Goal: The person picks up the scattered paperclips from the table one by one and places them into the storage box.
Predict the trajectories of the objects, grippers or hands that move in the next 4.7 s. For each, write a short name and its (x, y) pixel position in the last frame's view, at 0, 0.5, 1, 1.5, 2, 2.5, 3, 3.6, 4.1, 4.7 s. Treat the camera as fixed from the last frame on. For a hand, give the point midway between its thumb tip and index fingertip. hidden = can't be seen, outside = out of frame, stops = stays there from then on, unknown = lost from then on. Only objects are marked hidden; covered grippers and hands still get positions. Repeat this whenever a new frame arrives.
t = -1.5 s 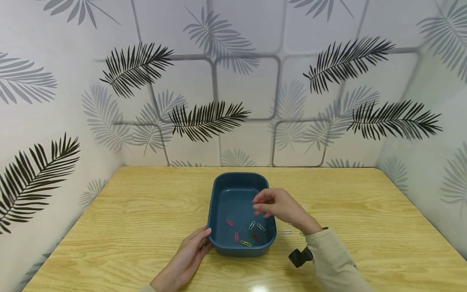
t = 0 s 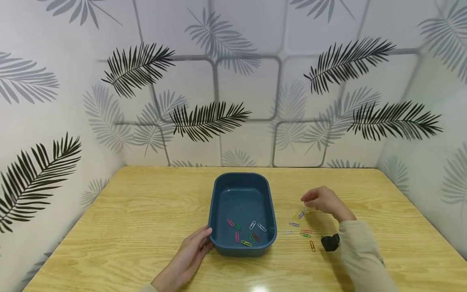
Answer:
yellow paperclip: (312, 211) hidden hidden hidden (309, 211) (302, 208) (284, 205) (269, 209) (265, 213) (254, 235)
right hand: (300, 198) (306, 208) (306, 209) (307, 208) (305, 206) (297, 202) (281, 196) (268, 200) (264, 203) (262, 204)

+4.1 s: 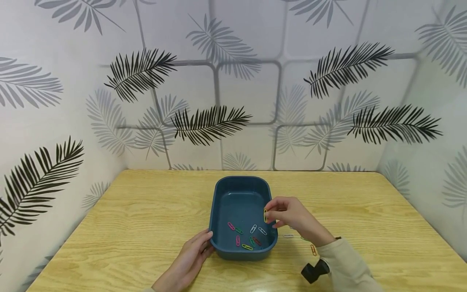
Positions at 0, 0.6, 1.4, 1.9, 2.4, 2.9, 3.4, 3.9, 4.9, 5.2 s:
yellow paperclip: (266, 217) (255, 239) stops
right hand: (264, 207) (263, 207) (275, 199) (293, 199) (299, 201) (298, 206) (300, 209) (302, 211) (297, 203) (290, 200)

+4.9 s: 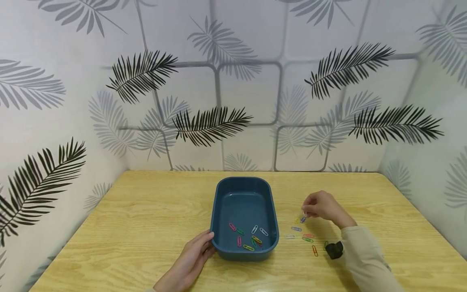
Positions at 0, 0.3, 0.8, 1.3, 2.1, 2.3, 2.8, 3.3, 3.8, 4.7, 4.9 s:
white paperclip: (305, 214) (298, 211) (280, 212) (270, 219) (265, 223) (265, 225) (262, 235) stops
right hand: (298, 204) (292, 201) (275, 202) (266, 209) (261, 211) (261, 212) (262, 210) (272, 201) (293, 205) (302, 217) (302, 217)

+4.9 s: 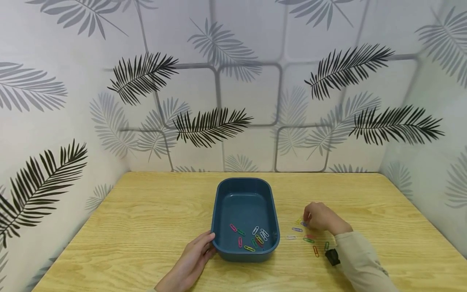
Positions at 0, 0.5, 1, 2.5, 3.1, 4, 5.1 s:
blue paperclip: (304, 223) (305, 222) (302, 219) (268, 220) (266, 221) (264, 245) (264, 245)
right hand: (302, 217) (301, 215) (298, 212) (266, 214) (264, 214) (269, 210) (307, 219)

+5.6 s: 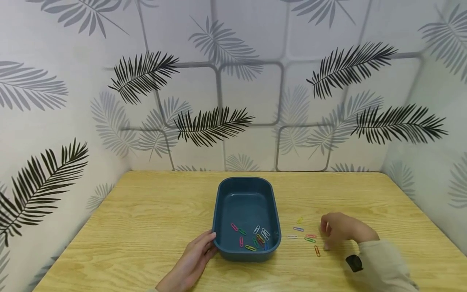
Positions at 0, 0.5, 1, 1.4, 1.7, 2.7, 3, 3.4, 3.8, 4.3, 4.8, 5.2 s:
green paperclip: (328, 244) (325, 242) (321, 235) (316, 230) (310, 225) (279, 217) (271, 221) (267, 225) (268, 225) (264, 244) stops
right hand: (318, 232) (318, 232) (315, 227) (312, 223) (306, 217) (277, 208) (270, 209) (265, 212) (266, 212) (267, 212) (284, 213) (302, 231)

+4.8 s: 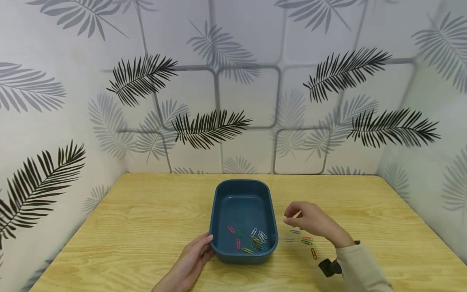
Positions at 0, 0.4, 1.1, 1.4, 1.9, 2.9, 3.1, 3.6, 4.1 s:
red paperclip: (314, 253) (314, 253) (315, 252) (314, 247) (309, 243) (288, 221) (282, 219) (265, 223) (257, 228)
right hand: (281, 215) (299, 234) (306, 237) (308, 235) (304, 234) (284, 216) (279, 213) (264, 217) (256, 218)

